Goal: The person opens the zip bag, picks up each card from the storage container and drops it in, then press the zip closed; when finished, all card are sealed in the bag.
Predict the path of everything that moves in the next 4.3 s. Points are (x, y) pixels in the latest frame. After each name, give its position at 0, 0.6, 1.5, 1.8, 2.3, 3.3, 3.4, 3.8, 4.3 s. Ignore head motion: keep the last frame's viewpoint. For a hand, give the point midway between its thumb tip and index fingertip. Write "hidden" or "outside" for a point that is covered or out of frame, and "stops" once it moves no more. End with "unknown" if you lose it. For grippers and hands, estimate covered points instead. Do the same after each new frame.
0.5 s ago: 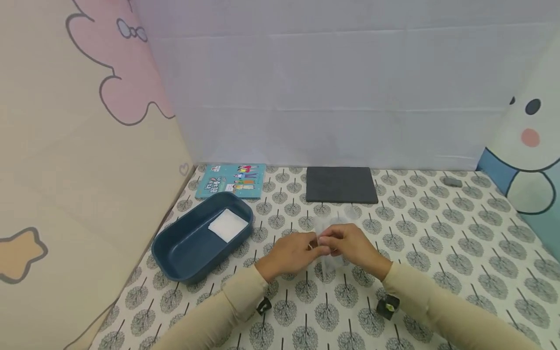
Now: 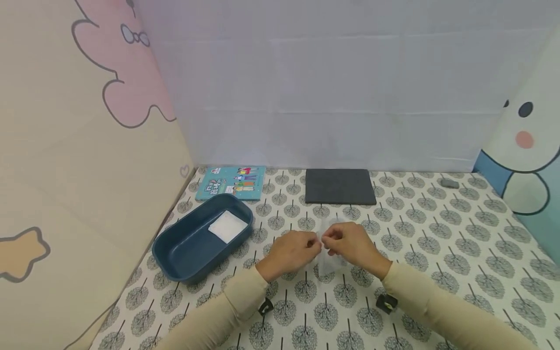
clear plastic zip bag: (333, 245) (334, 244) (337, 239) (344, 234) (343, 219) (336, 232) (338, 233) (346, 235) (347, 248)
left hand: (315, 249) (318, 246) (314, 237) (325, 236) (329, 231) (310, 234) (310, 234) (309, 235) (302, 235)
right hand: (321, 241) (327, 238) (345, 232) (346, 225) (344, 227) (346, 239) (348, 245) (346, 235) (337, 239)

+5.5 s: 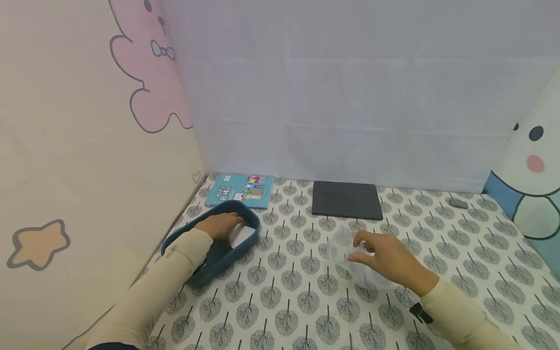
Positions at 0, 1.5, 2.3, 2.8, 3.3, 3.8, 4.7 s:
white card: (240, 234) (235, 233) (243, 214) (286, 221) (315, 230) (322, 241) (347, 250)
left hand: (236, 237) (223, 243) (236, 221) (276, 230) (304, 238) (308, 246) (314, 248)
right hand: (351, 254) (348, 249) (344, 248) (342, 248) (341, 250) (337, 251) (335, 247)

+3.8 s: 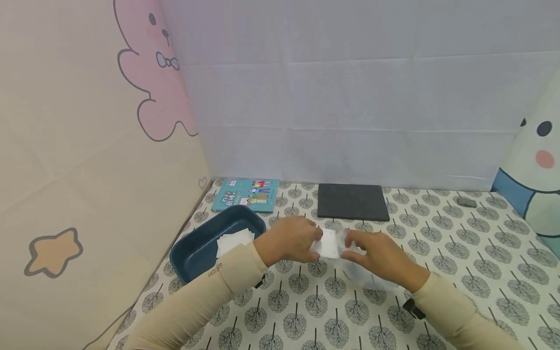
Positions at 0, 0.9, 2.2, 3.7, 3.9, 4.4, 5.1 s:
white card: (327, 244) (351, 252) (356, 250) hidden hidden hidden hidden
white card: hidden (235, 242) (235, 242) (242, 242) (241, 242) (238, 235) (243, 220)
left hand: (314, 249) (320, 250) (241, 232) (231, 254) (230, 252) (230, 241) (234, 223)

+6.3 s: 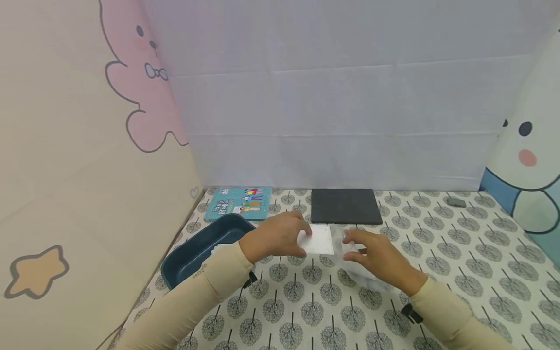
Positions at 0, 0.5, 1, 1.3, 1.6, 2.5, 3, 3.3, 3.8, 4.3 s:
white card: (318, 239) (331, 248) (332, 248) (336, 248) (342, 251) (346, 253) (352, 256) stops
left hand: (306, 246) (316, 254) (320, 254) (324, 255) (324, 258) (327, 259) (283, 242) (256, 240) (237, 247) (226, 258)

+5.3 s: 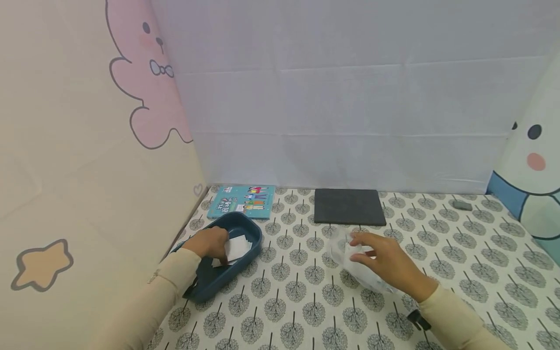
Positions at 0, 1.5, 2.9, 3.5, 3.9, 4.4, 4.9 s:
white card: (235, 247) (276, 229) (335, 250) (342, 251) (348, 255) (350, 257) (353, 258)
left hand: (225, 257) (267, 237) (321, 256) (327, 266) (333, 266) (313, 253) (269, 238)

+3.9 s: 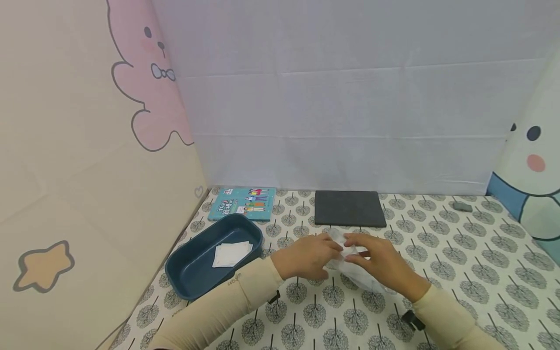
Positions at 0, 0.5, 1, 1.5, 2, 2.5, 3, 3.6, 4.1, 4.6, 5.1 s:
white card: (234, 253) (234, 253) (234, 253) (234, 253) (234, 253) (238, 248) (236, 246) (233, 242) (248, 230) (281, 232) (311, 241)
left hand: (333, 267) (314, 254) (269, 239) (243, 244) (234, 253) (231, 254) (227, 256) (227, 246) (243, 234) (276, 239) (303, 251)

